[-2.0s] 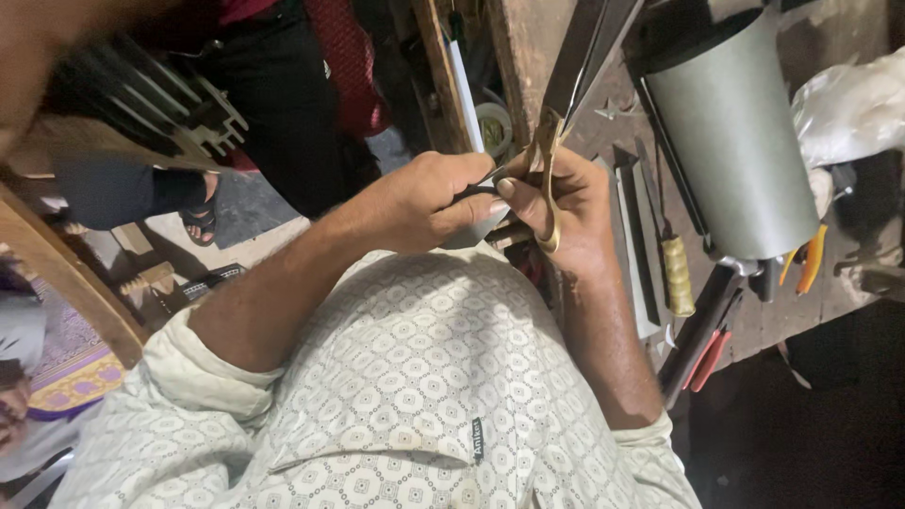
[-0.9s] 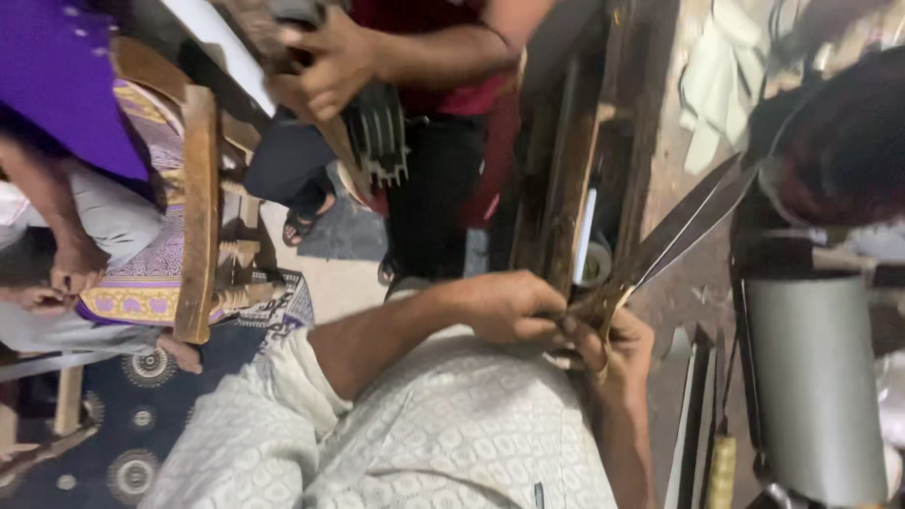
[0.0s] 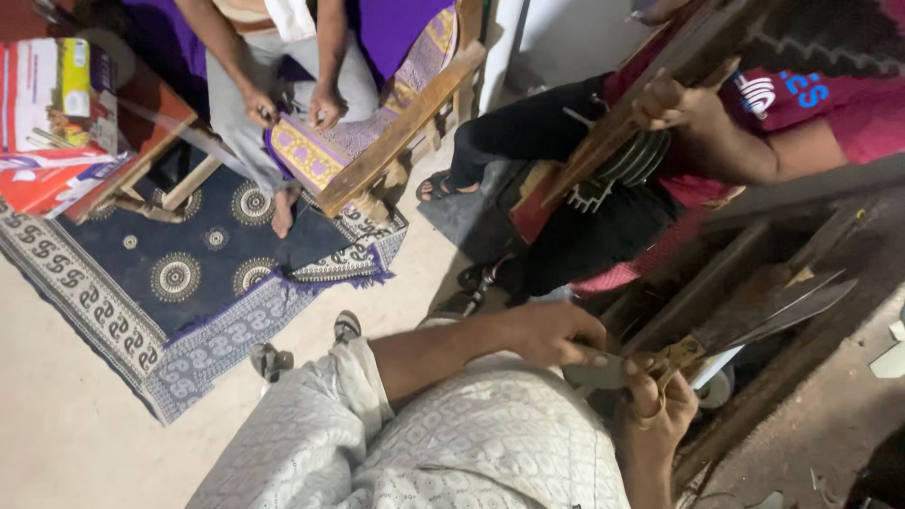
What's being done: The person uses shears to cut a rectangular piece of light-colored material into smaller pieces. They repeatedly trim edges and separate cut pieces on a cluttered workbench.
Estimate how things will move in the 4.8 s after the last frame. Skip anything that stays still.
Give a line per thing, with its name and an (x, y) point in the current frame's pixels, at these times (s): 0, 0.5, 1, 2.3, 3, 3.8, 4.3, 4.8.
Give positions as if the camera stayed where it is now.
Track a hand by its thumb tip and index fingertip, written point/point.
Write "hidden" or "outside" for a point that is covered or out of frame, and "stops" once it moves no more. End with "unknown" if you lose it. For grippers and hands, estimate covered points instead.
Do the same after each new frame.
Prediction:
brass-handled shears: (696, 346) (681, 301) (686, 314) (693, 328) (663, 361) (633, 434) (614, 506) outside
grey-green piece with curved edge: (594, 372) (587, 329) (586, 335) (591, 322) (572, 350) (547, 337) (552, 306) (575, 305)
grey-green piece with pointed tip: (594, 375) (581, 323) (580, 329) (584, 322) (571, 350) (562, 341) (570, 305) (597, 304)
left hand: (597, 365)/(595, 356) (582, 310)/(594, 301) (580, 314)/(579, 309) (579, 320)/(578, 311) (565, 342)/(567, 331) (560, 329)/(566, 322) (570, 293)/(575, 289) (598, 290)/(604, 289)
right hand: (639, 370)/(636, 367) (614, 314)/(616, 312) (618, 321)/(621, 320) (624, 338)/(624, 339) (608, 370)/(606, 371) (576, 422)/(578, 421) (572, 495)/(584, 501) outside

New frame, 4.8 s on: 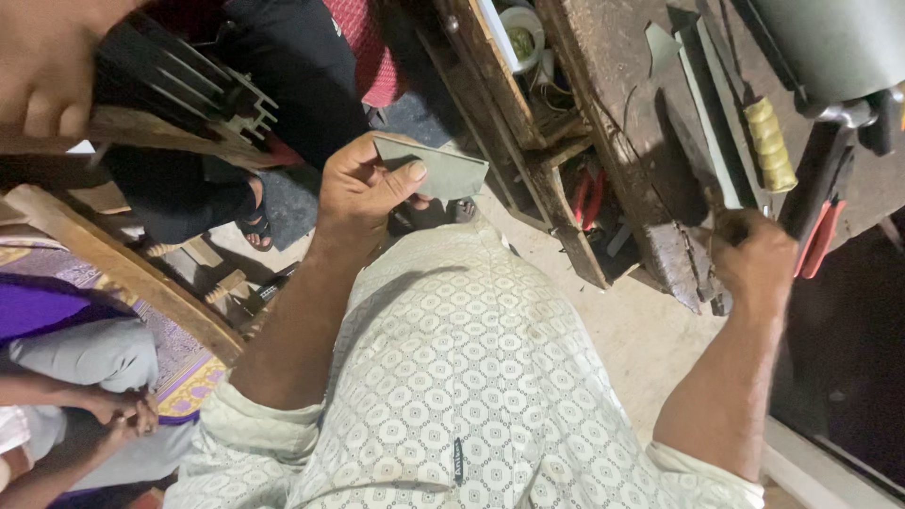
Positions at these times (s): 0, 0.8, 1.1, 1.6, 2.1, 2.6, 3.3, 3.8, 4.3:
brass-handled shears: (707, 184) (714, 171) (711, 177) (730, 182) (700, 166) (700, 166) (700, 166) (700, 166) (720, 173)
grey-green piece with curved edge: (433, 165) (432, 140) (468, 130) (516, 153) (523, 158) (518, 12) (533, 1) stops
grey-green piece with pointed tip: (438, 174) (495, 151) (561, 148) (626, 170) (612, 152) (631, 144) (629, 106) (649, 137) (632, 145)
left hand: (421, 169)/(420, 157) (483, 147)/(477, 113) (553, 142)/(546, 98) (619, 165)/(618, 127) (605, 142)/(631, 110) outside (641, 104)/(668, 63) (669, 146)/(685, 111) (640, 131)/(628, 127)
right hand: (696, 236)/(722, 228) (732, 207)/(744, 196) (735, 227)/(751, 202) (749, 218)/(767, 207) (624, 157)/(632, 142) (607, 154)/(613, 144) (578, 131)/(592, 116) (608, 179)/(613, 153) (714, 195)/(751, 172)

